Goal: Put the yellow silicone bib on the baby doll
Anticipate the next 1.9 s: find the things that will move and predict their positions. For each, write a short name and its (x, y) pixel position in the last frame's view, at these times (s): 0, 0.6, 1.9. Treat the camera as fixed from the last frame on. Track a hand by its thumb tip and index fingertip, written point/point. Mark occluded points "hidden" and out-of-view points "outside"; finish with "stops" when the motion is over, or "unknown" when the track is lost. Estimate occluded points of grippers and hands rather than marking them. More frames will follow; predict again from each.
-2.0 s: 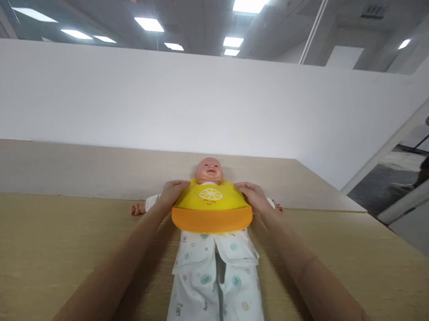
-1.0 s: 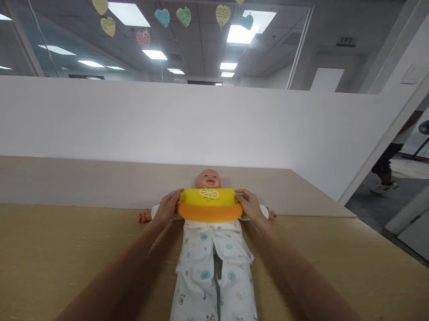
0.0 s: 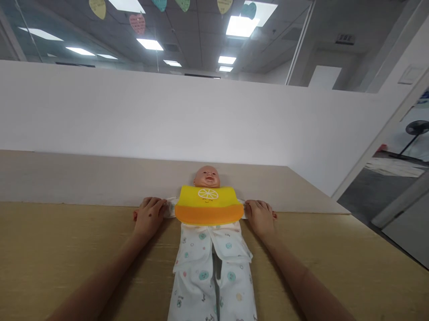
left hand: (166, 206)/(168, 204) (163, 204)/(164, 205) (169, 252)/(173, 246)
right hand: (248, 207)/(246, 207) (250, 208)/(248, 207) (256, 255)/(246, 234)

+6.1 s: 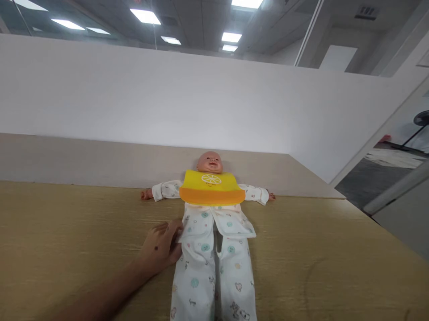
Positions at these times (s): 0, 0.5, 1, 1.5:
baby doll in white pajamas: (213, 213) (213, 213) (213, 213) (214, 224)
left hand: (176, 241)/(181, 233) (168, 214)/(166, 217) (191, 161)/(192, 165) (192, 164)/(199, 166)
right hand: (196, 162)/(201, 176) (243, 241)/(248, 246) (230, 165)/(226, 168) (230, 168)/(225, 169)

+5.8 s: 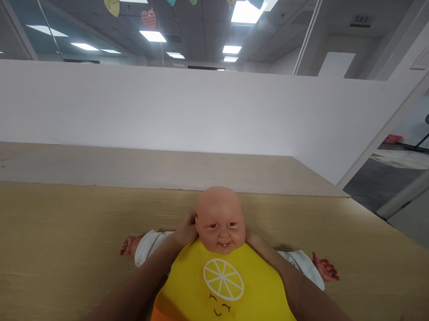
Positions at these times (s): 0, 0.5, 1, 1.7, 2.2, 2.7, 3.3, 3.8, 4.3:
yellow silicone bib: (221, 290) (221, 291) (222, 289) (221, 285) (220, 284) (219, 283) (219, 283) (218, 278) (219, 278)
left hand: (210, 227)/(209, 223) (211, 227)/(214, 228) (207, 217)/(211, 217) (200, 219)/(209, 221) (199, 220)/(205, 224) (199, 220)/(204, 227) (200, 222)/(203, 227) (197, 204)/(189, 191) (208, 216)/(201, 188)

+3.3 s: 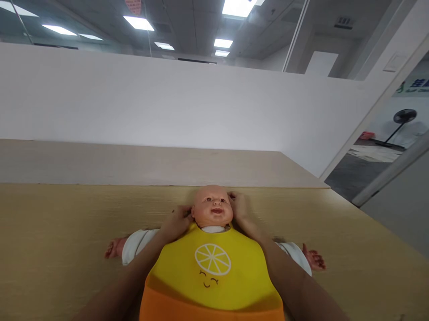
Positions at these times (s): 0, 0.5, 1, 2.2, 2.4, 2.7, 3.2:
yellow silicone bib: (211, 274) (210, 269) (211, 268) (328, 192) (334, 175) (303, 193) (321, 222)
left hand: (192, 216)/(196, 222) (188, 199)/(180, 187) (199, 209)/(193, 183) (188, 211)/(189, 204) stops
right hand: (225, 197)/(222, 201) (235, 173)/(231, 172) (195, 211)/(189, 210) (351, 113)/(353, 101) (335, 118)/(338, 109) (322, 139)/(324, 137) (342, 192)/(342, 192)

